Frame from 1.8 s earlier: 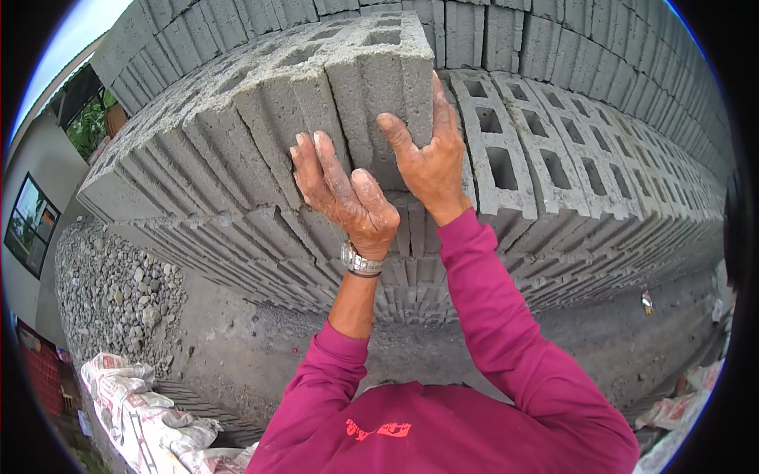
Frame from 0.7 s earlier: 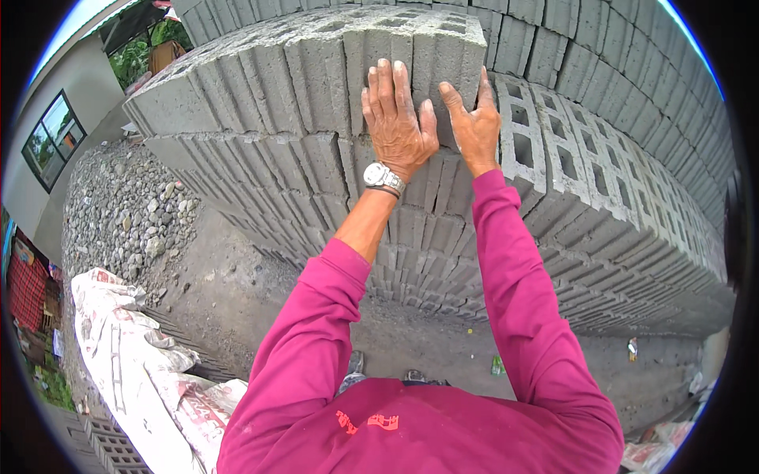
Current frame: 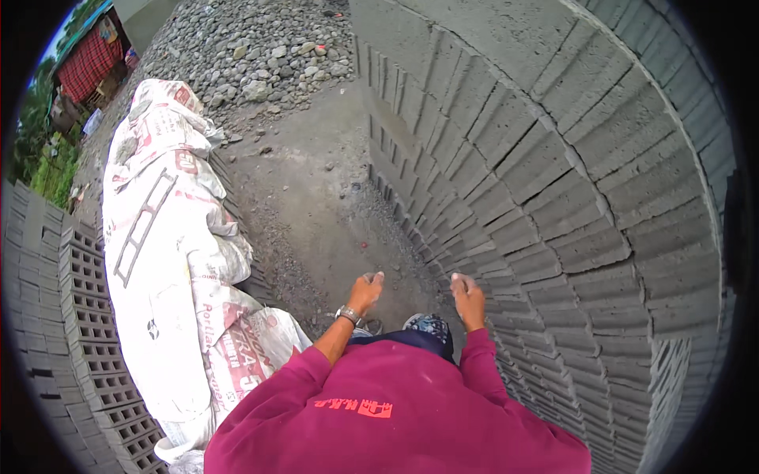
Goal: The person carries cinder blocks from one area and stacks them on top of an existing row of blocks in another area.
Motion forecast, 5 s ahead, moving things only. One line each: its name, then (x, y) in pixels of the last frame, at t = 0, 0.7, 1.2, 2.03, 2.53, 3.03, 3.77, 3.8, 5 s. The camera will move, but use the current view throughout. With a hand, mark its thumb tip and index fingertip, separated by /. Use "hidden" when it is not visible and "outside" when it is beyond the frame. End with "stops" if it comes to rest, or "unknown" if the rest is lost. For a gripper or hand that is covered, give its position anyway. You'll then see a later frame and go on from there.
left hand: (382, 275)/(380, 281) (228, 141)/(239, 148) (228, 140)/(234, 144) (307, 60)/(303, 63) (357, 18)/(357, 20) (398, 7)/(396, 9) outside outside outside
right hand: (456, 279)/(457, 280) (365, 169)/(375, 174) (308, 97)/(314, 101) (391, 55)/(392, 61) (421, 27)/(421, 31) (441, 27)/(442, 31) (473, 3)/(474, 7) (475, 4)/(475, 7) outside

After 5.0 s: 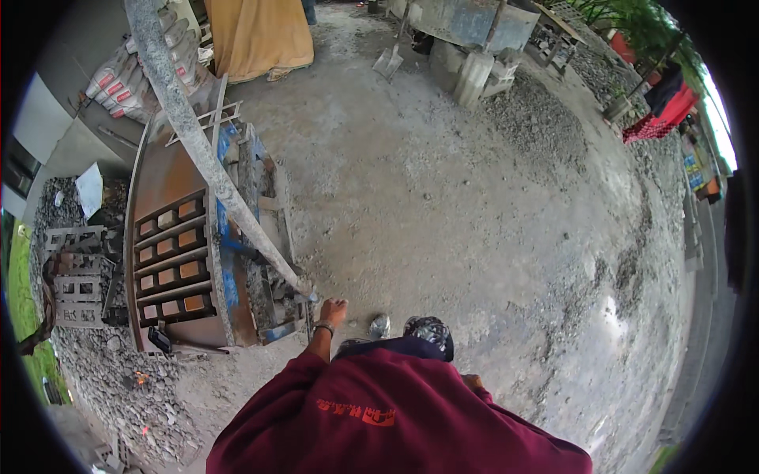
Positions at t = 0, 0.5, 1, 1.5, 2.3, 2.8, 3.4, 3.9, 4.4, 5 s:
left hand: (347, 301)/(346, 306) (344, 225)/(341, 228) (347, 164)/(343, 170) (336, 50)/(336, 52) (333, 33)/(334, 34) outside outside outside outside outside
right hand: (456, 376)/(457, 378) (471, 211)/(472, 219) (415, 99)/(417, 103) (422, 76)/(425, 81) (381, 9)/(382, 13) (391, 8)/(391, 10) outside outside outside outside

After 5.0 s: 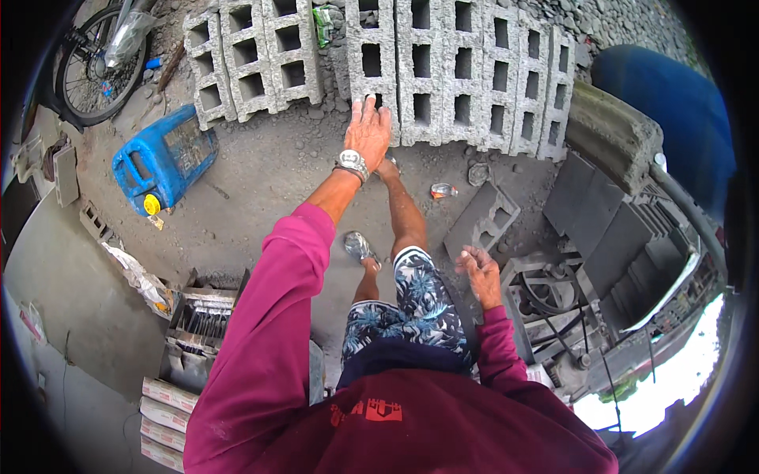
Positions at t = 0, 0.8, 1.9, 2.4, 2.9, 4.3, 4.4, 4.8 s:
gray hollow cinder block: (371, 62) (375, 75) (329, 174) (325, 294) (371, 337) (412, 358) (408, 359) (395, 373)
gray hollow cinder block: (421, 63) (421, 63) (421, 61) (410, 54) (448, 114) (324, 364) (326, 369) (332, 381)
left hand: (381, 133)/(382, 112) (372, 98)/(375, 71) (329, 214)/(329, 208) (332, 324)/(330, 322) (388, 363)/(380, 357) (411, 377)/(412, 373) (407, 378)/(408, 375) (392, 389)/(393, 387)
right hand: (466, 255)/(465, 249) (463, 248)/(460, 245) (402, 125)/(423, 105) (402, 104)/(430, 85) (461, 165)/(475, 126) (324, 382)/(320, 381) (325, 386)/(322, 385) (327, 390)/(325, 387)

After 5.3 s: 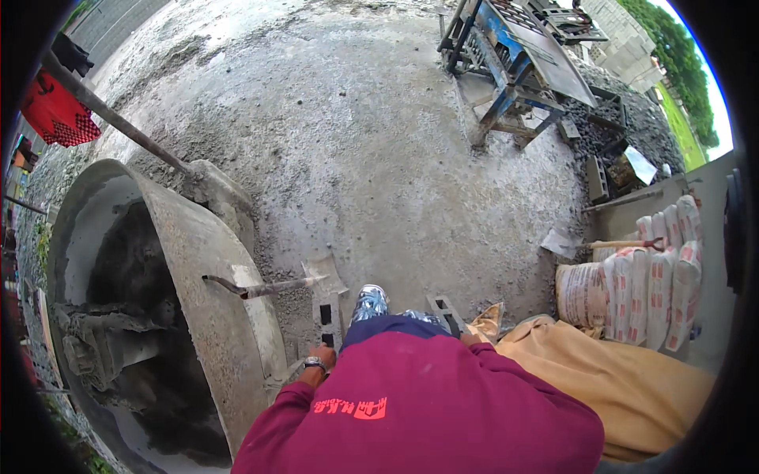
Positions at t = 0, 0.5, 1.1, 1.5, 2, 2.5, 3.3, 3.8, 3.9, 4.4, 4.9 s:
gray hollow cinder block: (327, 326) (315, 209) (307, 81) (325, 49) (342, 5) outside outside outside outside outside (517, 1)
gray hollow cinder block: (447, 318) (442, 208) (424, 85) (414, 38) (415, 17) (418, 4) (464, 9) (488, 14) (497, 14) (528, 22) (544, 27)
left hand: (332, 357)/(333, 358) (321, 233)/(320, 234) (308, 91)/(307, 95) (328, 54)/(326, 58) (339, 7)/(337, 9) outside outside outside outside outside outside/(514, 0)
right hand: (456, 342)/(458, 340) (444, 229)/(449, 229) (411, 99)/(416, 105) (411, 41)/(419, 44) (409, 17)/(412, 21) (412, 3)/(414, 6) (443, 2)/(444, 6) (482, 8)/(481, 11) (489, 8)/(491, 11) (522, 16)/(523, 20) (540, 24)/(541, 27)

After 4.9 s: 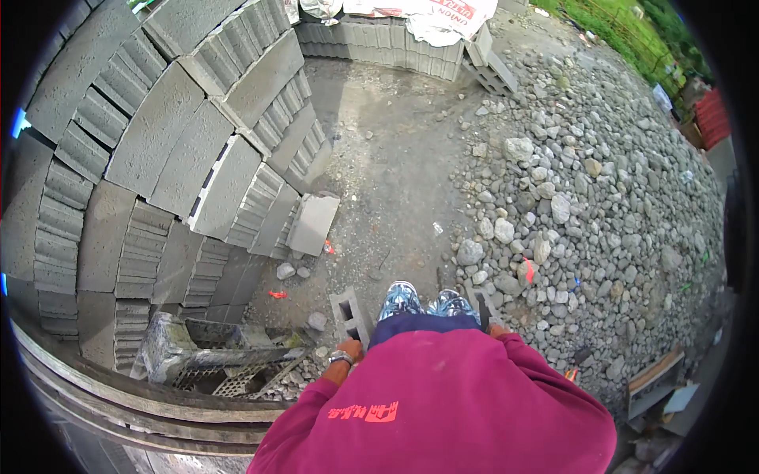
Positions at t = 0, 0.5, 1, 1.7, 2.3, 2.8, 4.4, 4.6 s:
gray hollow cinder block: (351, 321) (343, 225) (344, 164) (332, 118) (293, 112) (262, 107) (205, 63) (196, 53)
gray hollow cinder block: (484, 308) (462, 161) (413, 95) (369, 47) (301, 44) (256, 48) (222, 60) (222, 60)
left hand: (357, 354)/(356, 353) (352, 233)/(348, 235) (351, 150)/(348, 152) (343, 92)/(345, 99) (296, 86)/(297, 89) (263, 78)/(263, 81) (198, 50)/(198, 54) (191, 41)/(190, 43)
right hand: (480, 337)/(486, 331) (469, 186)/(479, 182) (449, 112)/(451, 113) (377, 51)/(379, 54) (311, 49)/(314, 51) (263, 44)/(265, 45) (211, 36)/(211, 42) (207, 34)/(205, 38)

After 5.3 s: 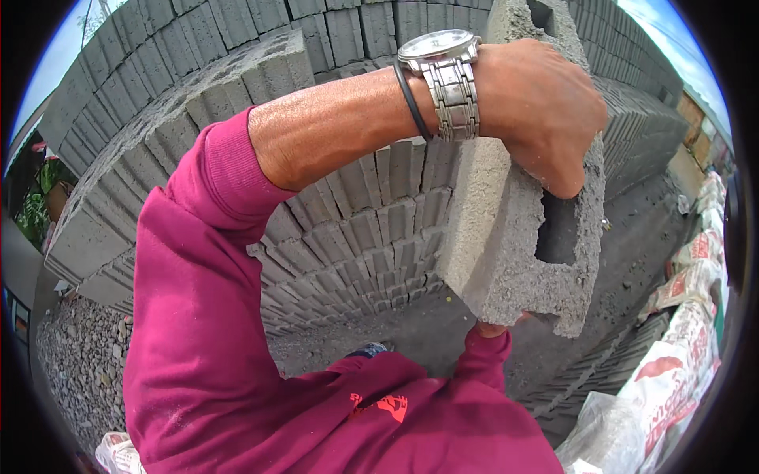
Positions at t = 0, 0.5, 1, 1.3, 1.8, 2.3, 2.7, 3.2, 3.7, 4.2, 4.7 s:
gray hollow cinder block: (528, 190) (382, 88) (354, 79) (341, 76) (325, 78) (331, 79) (336, 89) stops
gray hollow cinder block: (471, 376) (471, 376) (471, 376) (471, 376) (471, 376) (471, 376) (471, 376) (471, 370) (461, 384) (511, 377) (575, 302)
left hand: (544, 161)/(533, 134) (366, 47)/(346, 33) (331, 41)/(321, 38) (322, 34)/(320, 32) (318, 36)/(327, 29) (300, 1)/outside (385, 306)/(384, 297) (272, 380)/(269, 381) (287, 377)/(285, 380) (458, 377)/(452, 396) (535, 308)/(556, 328)
right hand: (470, 275)/(521, 268) (366, 145)/(401, 122) (348, 104)/(379, 84) (339, 89)/(378, 68) (341, 89)/(374, 72) (349, 101)/(381, 77) (435, 325)/(437, 323) (468, 359)/(477, 354) (460, 379)/(463, 377) (508, 372)/(518, 370) (565, 357)/(600, 318)

